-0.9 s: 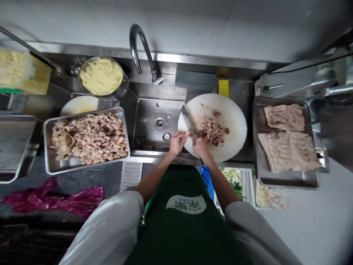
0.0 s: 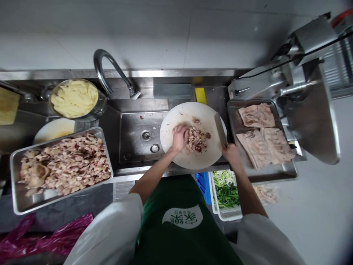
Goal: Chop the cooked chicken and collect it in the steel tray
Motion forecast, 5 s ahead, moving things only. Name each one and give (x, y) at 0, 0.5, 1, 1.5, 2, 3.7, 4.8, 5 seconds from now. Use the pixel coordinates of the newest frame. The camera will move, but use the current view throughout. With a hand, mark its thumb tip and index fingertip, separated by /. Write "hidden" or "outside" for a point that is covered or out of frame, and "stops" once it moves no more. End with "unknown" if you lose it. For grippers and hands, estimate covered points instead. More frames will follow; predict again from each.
steel cleaver: (221, 132) (222, 135) (173, 130) (172, 134) (211, 137) (145, 149) (196, 163) (207, 165)
pile of chopped chicken: (196, 139) (196, 139) (196, 139) (196, 139) (196, 139) (132, 144) hidden hidden
left hand: (188, 131)/(191, 128) (182, 129)/(182, 126) (152, 144)/(153, 145) (169, 150)/(169, 146) (199, 151)/(195, 130) (151, 154)/(142, 144) (135, 141)/(139, 135) (175, 131)/(177, 123)
right hand: (224, 146)/(225, 149) (223, 149)/(225, 153) (179, 147)/(181, 150) (177, 148)/(180, 151) (213, 154)/(213, 157) (145, 170)/(152, 171) (190, 175)/(195, 183) (203, 177)/(205, 184)

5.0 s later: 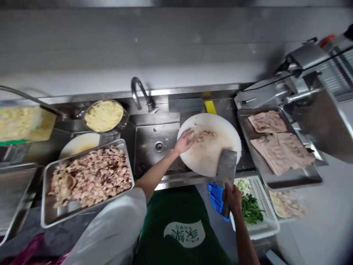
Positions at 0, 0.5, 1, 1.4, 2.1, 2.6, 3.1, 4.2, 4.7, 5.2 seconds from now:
steel cleaver: (226, 171) (221, 147) (138, 169) (117, 171) (156, 166) (185, 157) (212, 149) (194, 139) (196, 140) (197, 136)
cooked chicken leg: (64, 186) (64, 186) (64, 186) (64, 186) (46, 189) (39, 191) (98, 175) (189, 150) (191, 152) (188, 150)
chicken scraps: (206, 135) (216, 142) (125, 163) hidden hidden hidden hidden hidden hidden hidden
left hand: (193, 139)/(193, 132) (223, 144)/(222, 137) (119, 161)/(121, 158) (73, 172)/(74, 171) (43, 194)/(48, 190) (30, 199)/(29, 199) unknown
right hand: (225, 182)/(227, 190) (219, 158)/(221, 163) (143, 180)/(148, 181) (121, 183)/(133, 183) (156, 177)/(164, 181) (189, 171)/(193, 173) (217, 163)/(216, 161) (202, 155)/(201, 156) (202, 153)/(201, 155) (206, 150)/(206, 153)

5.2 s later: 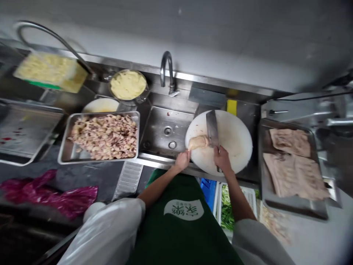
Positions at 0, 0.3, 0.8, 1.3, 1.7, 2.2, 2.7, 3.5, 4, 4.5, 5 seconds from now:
steel cleaver: (213, 131) (220, 125) (225, 117) (211, 134) (235, 108) (207, 141) (221, 119) (200, 137) (233, 112) (208, 136) (206, 129)
right hand: (217, 147)/(215, 150) (220, 147)/(218, 147) (223, 145)/(221, 146) (212, 146)/(212, 151) (223, 142)/(221, 144) (209, 157)/(207, 159) (212, 147)/(211, 150) (201, 147)/(201, 157) (209, 148)/(206, 149) (208, 151)/(207, 158) (206, 144)/(205, 143)

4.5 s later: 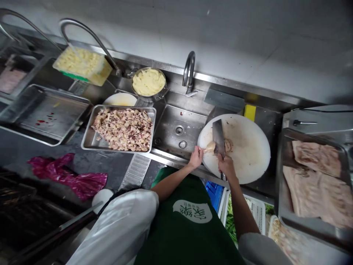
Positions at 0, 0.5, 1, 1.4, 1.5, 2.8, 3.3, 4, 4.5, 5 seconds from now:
steel cleaver: (219, 140) (219, 132) (249, 121) (216, 139) (218, 139) (224, 143) (221, 142) (257, 164) (232, 139) (221, 136)
thick chicken leg slice: hidden hidden hidden hidden hidden hidden hidden (225, 148) (216, 148) (214, 146)
left hand: (202, 151)/(201, 152) (202, 152)/(199, 154) (202, 153)/(200, 155) (200, 151)/(198, 152) (201, 151)/(199, 151) (202, 145)/(197, 143) unknown
right hand: (218, 155)/(216, 161) (218, 147)/(216, 146) (221, 151)/(217, 152) (216, 153)/(214, 160) (218, 154)/(216, 160) (222, 156)/(221, 162) (221, 156)/(222, 164) (248, 180)/(244, 189) (228, 161)/(223, 163) (221, 154)/(216, 159)

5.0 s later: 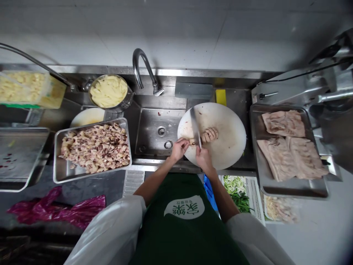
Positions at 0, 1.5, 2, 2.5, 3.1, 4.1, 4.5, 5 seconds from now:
steel cleaver: (196, 130) (192, 132) (213, 142) (239, 155) (194, 155) (211, 142) (205, 149) (205, 146)

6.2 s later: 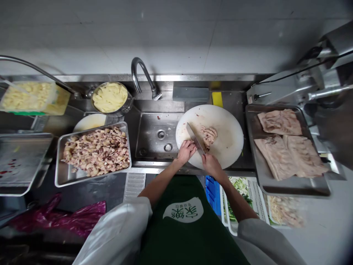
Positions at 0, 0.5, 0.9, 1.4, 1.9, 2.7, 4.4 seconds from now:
steel cleaver: (195, 140) (191, 130) (199, 136) (213, 144) (213, 145) (207, 131) (209, 143)
bunch of chicken leg slices: (209, 135) (209, 135) (209, 135) (200, 143) (200, 143) (197, 144) (198, 135)
left hand: (196, 147)/(197, 147) (184, 149)/(185, 149) (187, 152)/(193, 148) (198, 152)/(196, 140) (192, 141)/(192, 134) (188, 144)/(188, 133) (194, 142)/(199, 139)
right hand: (201, 155)/(201, 157) (197, 152)/(196, 153) (203, 153)/(202, 157) (213, 162)/(211, 166) (212, 163)/(209, 167) (199, 153)/(196, 156) (213, 157)/(212, 164)

